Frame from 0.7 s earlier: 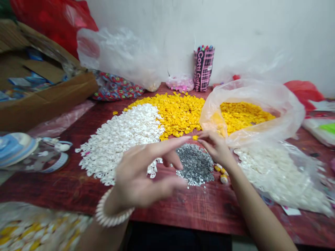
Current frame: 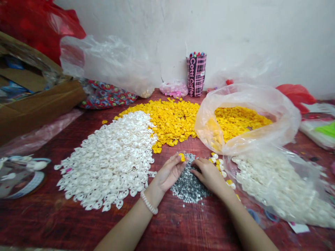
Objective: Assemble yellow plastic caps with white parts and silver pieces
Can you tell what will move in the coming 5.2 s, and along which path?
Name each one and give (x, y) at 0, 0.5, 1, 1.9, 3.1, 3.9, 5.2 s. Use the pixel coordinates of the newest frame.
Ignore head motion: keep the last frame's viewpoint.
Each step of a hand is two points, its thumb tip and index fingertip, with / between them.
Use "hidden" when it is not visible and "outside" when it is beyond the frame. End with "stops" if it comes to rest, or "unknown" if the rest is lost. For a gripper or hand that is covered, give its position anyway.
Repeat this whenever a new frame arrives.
yellow plastic cap: (182, 158) (188, 166) (189, 168) (184, 165) (178, 161) (177, 162) (180, 166)
yellow plastic cover piece: hidden hidden hidden hidden (173, 183) (170, 182) (181, 165)
left hand: (182, 158)/(181, 156) (189, 166)/(189, 162) (190, 169)/(190, 165) (183, 166)/(184, 160) (176, 161)/(177, 161) (175, 161)/(176, 161) (184, 169)/(182, 164)
right hand: (193, 169)/(193, 168) (198, 159)/(196, 160) (192, 163)/(190, 164) (227, 134)/(226, 132) (177, 190)/(175, 180) (174, 187)/(168, 179) (188, 175)/(181, 165)

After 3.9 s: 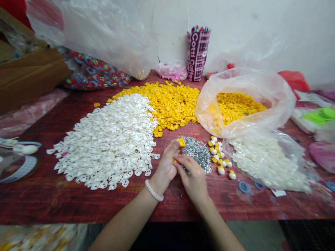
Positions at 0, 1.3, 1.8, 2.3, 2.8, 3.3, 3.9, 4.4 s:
yellow plastic cap: (182, 142) (186, 146) (188, 149) (195, 151) (196, 156) (203, 143) (201, 146) (201, 148)
yellow plastic cover piece: (175, 161) (187, 145) (188, 149) (195, 151) (196, 156) (203, 142) (201, 145) (201, 148)
flat white plastic part: hidden hidden hidden hidden hidden hidden (181, 142) (198, 148)
left hand: (180, 142)/(180, 142) (189, 149)/(187, 145) (193, 152)/(188, 148) (194, 154)/(192, 150) (193, 159)/(196, 157) (161, 151)/(161, 149) (181, 141)/(180, 137) (199, 150)/(199, 146)
right hand: (179, 165)/(173, 158) (194, 154)/(188, 144) (194, 156)/(187, 147) (196, 156)/(194, 147) (197, 162)/(195, 155) (201, 147)/(199, 136) (198, 150)/(197, 142) (196, 152)/(202, 149)

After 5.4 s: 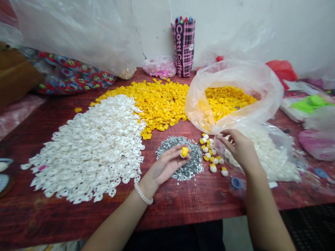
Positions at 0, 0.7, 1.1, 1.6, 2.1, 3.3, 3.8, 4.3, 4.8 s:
yellow plastic cap: (185, 151) (179, 148) (181, 151) (180, 149) (180, 150) hidden hidden hidden hidden
rounded white plastic cap: hidden hidden (192, 149) (182, 148) (183, 151) hidden hidden hidden hidden
left hand: (182, 152)/(186, 146) (177, 148)/(178, 145) (179, 151)/(180, 146) (179, 150)/(175, 149) (181, 151)/(177, 152) (168, 140)/(168, 142) (164, 138)/(165, 141) (173, 144)/(175, 140) (170, 144)/(168, 137)
right hand: (218, 140)/(218, 135) (228, 142)/(228, 136) (192, 155)/(190, 146) (183, 155)/(182, 148) (183, 157)/(181, 151) (198, 134)/(199, 134) (181, 119)/(181, 120) (177, 147)/(175, 146) (178, 154)/(178, 153)

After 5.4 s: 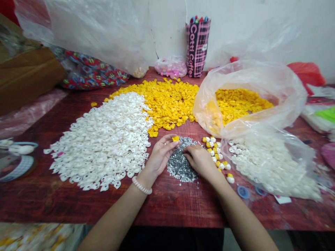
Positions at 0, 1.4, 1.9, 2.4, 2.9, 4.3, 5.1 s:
yellow plastic cap: (175, 139) (186, 150) (187, 152) (178, 143) (180, 145) (184, 150) (181, 145)
left hand: (177, 143)/(176, 136) (187, 151)/(188, 143) (188, 152)/(187, 144) (179, 144)/(178, 138) (180, 145)/(181, 140) (186, 151)/(188, 146) (179, 145)/(180, 144)
right hand: (185, 154)/(183, 154) (190, 147)/(193, 141) (191, 149)/(192, 144) (192, 147)/(190, 145) (191, 149)/(190, 150) (189, 150)/(184, 146) (229, 116)/(230, 117)

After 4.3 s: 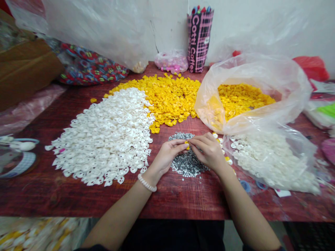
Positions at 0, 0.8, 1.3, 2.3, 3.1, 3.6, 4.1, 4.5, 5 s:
yellow plastic cap: (187, 146) (184, 140) (177, 135) (172, 133) (180, 138) (184, 143) (185, 142) (190, 147) (198, 139)
yellow plastic cover piece: hidden hidden (198, 140) (169, 154) (181, 136) (185, 142) (185, 142) (190, 146) (198, 139)
left hand: (189, 146)/(191, 141) (181, 140)/(183, 139) (175, 136)/(176, 136) (170, 133)/(172, 132) (182, 141)/(181, 136) (187, 146)/(186, 143) (184, 142)/(182, 135) (188, 149)/(188, 145) (183, 139)/(181, 129)
right hand: (192, 145)/(186, 142) (231, 112)/(232, 112) (203, 139)/(196, 135) (175, 160)/(167, 156) (187, 142)/(180, 136) (188, 149)/(183, 142) (186, 148)/(183, 137) (191, 151)/(186, 144) (198, 144)/(198, 136)

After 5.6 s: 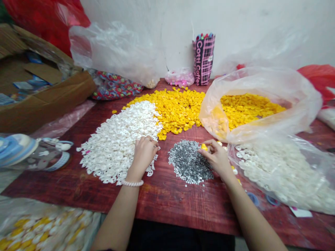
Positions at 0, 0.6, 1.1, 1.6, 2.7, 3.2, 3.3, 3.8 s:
yellow plastic cap: (204, 147) (195, 154) (195, 159) (188, 153) (178, 144) (180, 147) (183, 147) (185, 152)
yellow plastic cover piece: (204, 146) (195, 152) (195, 158) (188, 152) (178, 143) (180, 146) (183, 147) (185, 151)
flat white plastic part: hidden (189, 152) (191, 160) (187, 157) (178, 147) (182, 150) (185, 150) (188, 153)
rounded white plastic cap: hidden hidden hidden hidden (172, 164) (184, 158) (194, 153) (189, 152)
left hand: (158, 147)/(158, 148) (192, 157)/(190, 144) (195, 165)/(193, 156) (187, 151)/(192, 150) (175, 142)/(179, 145) (181, 148)/(181, 145) (184, 150)/(183, 145) (190, 156)/(185, 154)
right hand: (198, 149)/(202, 148) (192, 161)/(194, 149) (191, 172)/(198, 159) (226, 146)/(226, 140) (174, 166)/(170, 162) (187, 164)/(184, 155) (194, 160)/(192, 151) (190, 164)/(188, 148)

